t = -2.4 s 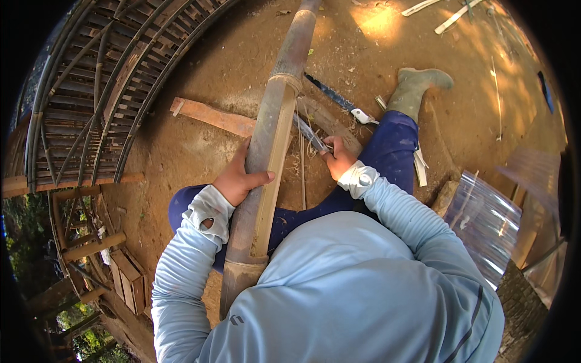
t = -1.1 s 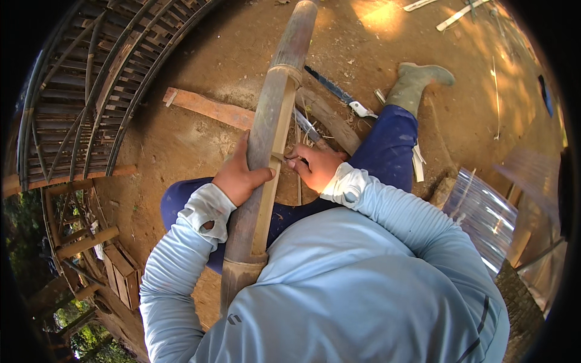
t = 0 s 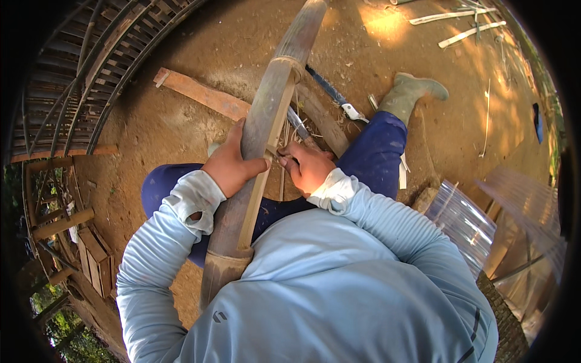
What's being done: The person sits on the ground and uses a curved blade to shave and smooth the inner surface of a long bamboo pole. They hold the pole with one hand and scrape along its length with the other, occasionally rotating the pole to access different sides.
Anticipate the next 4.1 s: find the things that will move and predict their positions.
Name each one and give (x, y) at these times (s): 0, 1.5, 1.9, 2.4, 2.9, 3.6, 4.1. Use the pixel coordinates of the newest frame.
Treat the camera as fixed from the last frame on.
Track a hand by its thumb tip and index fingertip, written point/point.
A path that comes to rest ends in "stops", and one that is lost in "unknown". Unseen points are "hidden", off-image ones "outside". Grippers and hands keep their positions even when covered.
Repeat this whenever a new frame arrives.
small carving knife: (279, 154) (281, 149) (288, 119) (282, 146) (287, 130) (288, 123) (295, 99)
right hand: (285, 157)/(286, 150) (286, 149)/(288, 142) (291, 133)/(293, 130) (287, 146)/(290, 139) (289, 133)/(291, 128) (291, 121)/(293, 118) (298, 103)/(300, 100)

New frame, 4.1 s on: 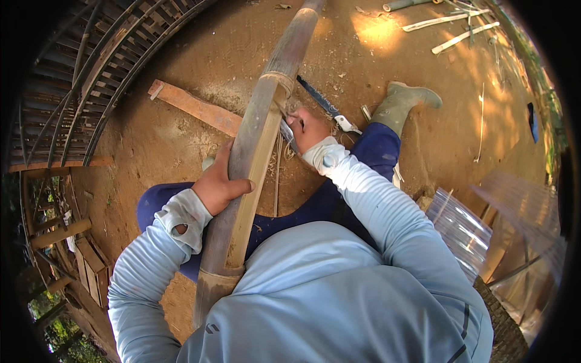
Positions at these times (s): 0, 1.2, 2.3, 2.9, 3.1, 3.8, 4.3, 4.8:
small carving knife: (285, 114) (277, 137) (278, 135) (275, 138) (286, 109) (282, 116) (271, 149) (279, 118)
left hand: (250, 185)/(233, 141) (246, 184)/(237, 144) (244, 187)/(234, 143) (244, 186)/(232, 144) (247, 185)/(237, 144) (244, 186)/(235, 144) (231, 180)/(238, 147) (239, 180)/(242, 144)
right hand: (288, 119)/(291, 115) (282, 148)/(284, 143) (282, 137)/(285, 133) (282, 138)/(286, 134) (288, 116)/(291, 114) (288, 114)/(292, 114) (276, 160)/(279, 150) (286, 133)/(278, 99)

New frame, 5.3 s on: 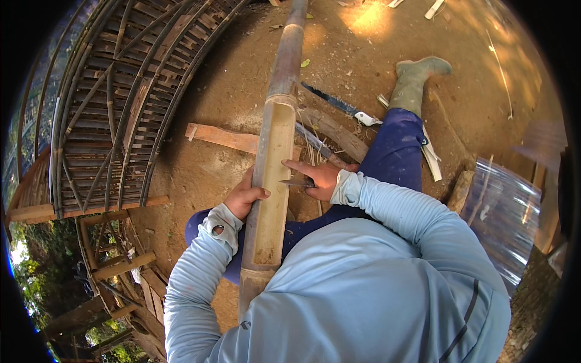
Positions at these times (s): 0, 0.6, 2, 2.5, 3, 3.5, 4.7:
long bamboo pole with a cut-out opening: (275, 152) (277, 155) (275, 139) (281, 137) (279, 147) (270, 155) (267, 160)
small carving knife: (299, 183) (309, 112) (304, 148) (303, 131) (304, 145) (294, 153) (296, 146)
left hand: (265, 192)/(266, 164) (274, 185)/(265, 162) (300, 172)/(280, 131) (281, 153)/(274, 139) (277, 167)/(270, 147) (269, 176)/(263, 155) (264, 156)/(246, 140)
right hand: (305, 186)/(287, 155) (312, 114)/(316, 114) (307, 158)/(304, 144) (289, 136)/(291, 136) (288, 164)/(287, 147) (280, 171)/(280, 156) (285, 161)/(289, 143)

